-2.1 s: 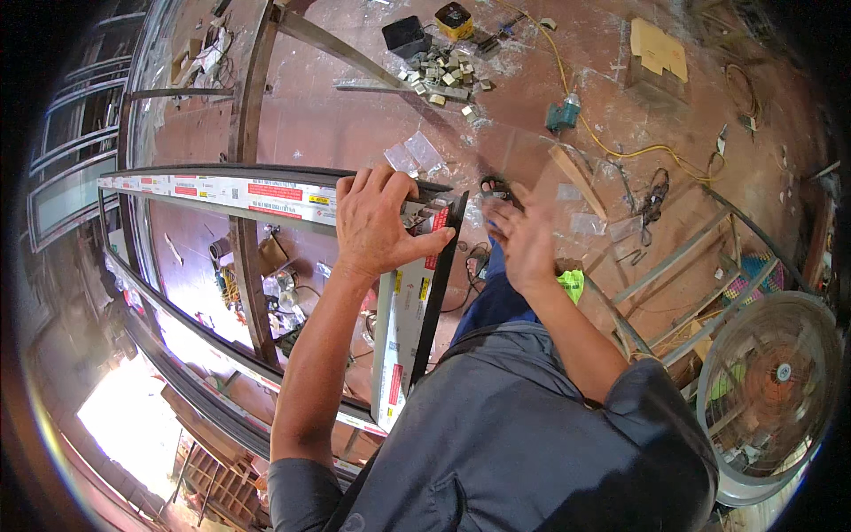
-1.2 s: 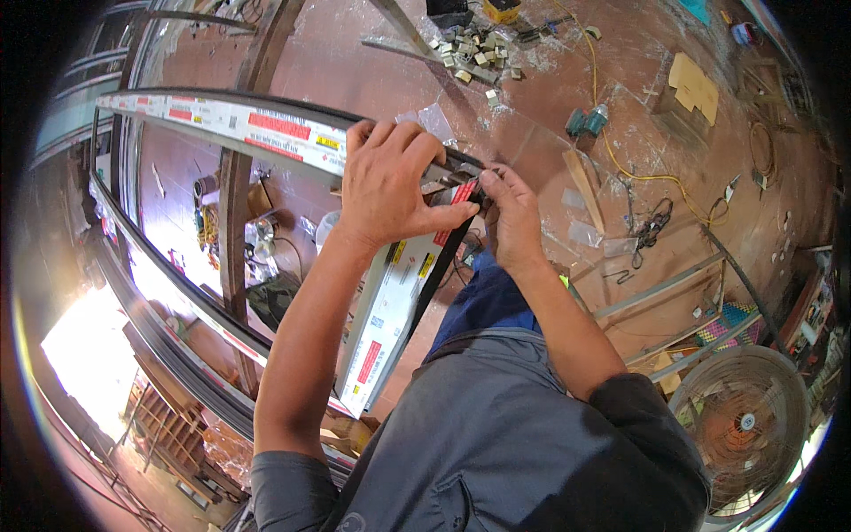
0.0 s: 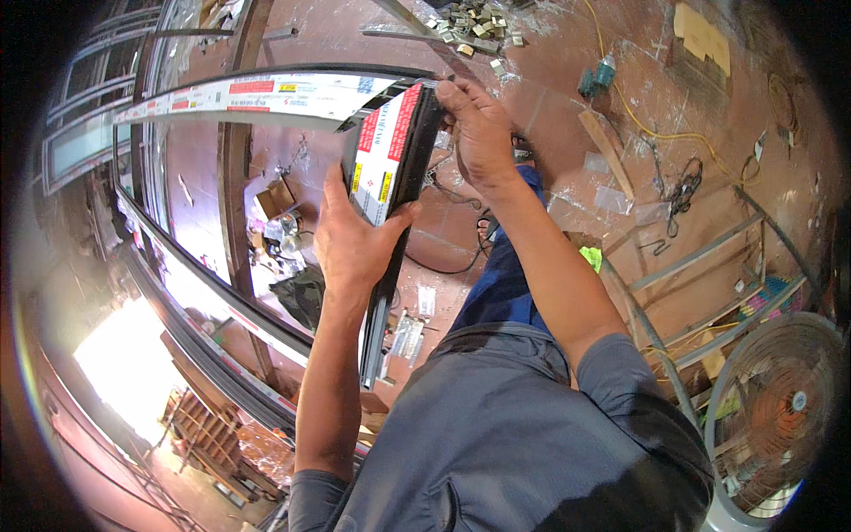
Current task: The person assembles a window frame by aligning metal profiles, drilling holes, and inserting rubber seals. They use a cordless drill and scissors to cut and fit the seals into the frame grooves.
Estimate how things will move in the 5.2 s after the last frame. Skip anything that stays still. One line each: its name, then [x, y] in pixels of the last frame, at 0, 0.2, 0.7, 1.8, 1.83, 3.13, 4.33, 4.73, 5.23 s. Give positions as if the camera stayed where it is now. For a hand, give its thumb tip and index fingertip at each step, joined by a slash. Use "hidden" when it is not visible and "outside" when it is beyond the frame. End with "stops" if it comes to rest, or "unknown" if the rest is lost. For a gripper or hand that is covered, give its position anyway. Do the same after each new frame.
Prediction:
aluminium window frame with white label film: [376, 193] [371, 185] [370, 189] [368, 225] [369, 226] [367, 208] [362, 204] [378, 220] [373, 226]
left hand: [411, 209]/[334, 163] [407, 208]/[330, 164] [404, 210]/[330, 166] [315, 59]/[301, 51] [328, 60]/[314, 61] [415, 155]/[390, 71] [386, 222]/[315, 149] [405, 251]/[334, 182] [395, 267]/[326, 214]
right hand: [445, 84]/[431, 87] [442, 85]/[427, 88] [446, 83]/[441, 76] [496, 146]/[446, 139] [484, 150]/[443, 141] [448, 146]/[397, 148] [428, 130]/[444, 137] [435, 136]/[452, 133] [430, 115]/[452, 121]

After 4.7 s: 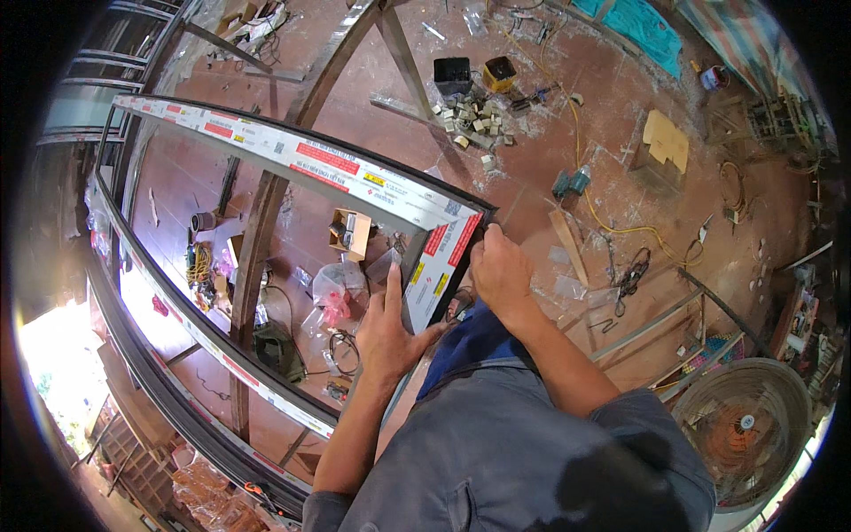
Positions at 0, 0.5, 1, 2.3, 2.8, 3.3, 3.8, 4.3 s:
aluminium window frame with white label film: [423, 303] [412, 307] [400, 320] [408, 325] [413, 329] [414, 330] [410, 330] [409, 324]
left hand: [442, 331]/[389, 265] [430, 343]/[376, 291] [419, 355]/[364, 323] [404, 236]/[374, 253] [415, 260]/[376, 259] [443, 333]/[453, 338] [466, 290]/[464, 290] [463, 294]/[458, 295]
right hand: [477, 242]/[488, 241] [480, 225]/[489, 231] [485, 205]/[493, 200] [438, 220]/[445, 198] [453, 186]/[457, 196] [459, 186]/[462, 172] [452, 183]/[464, 176] [461, 184]/[465, 193]

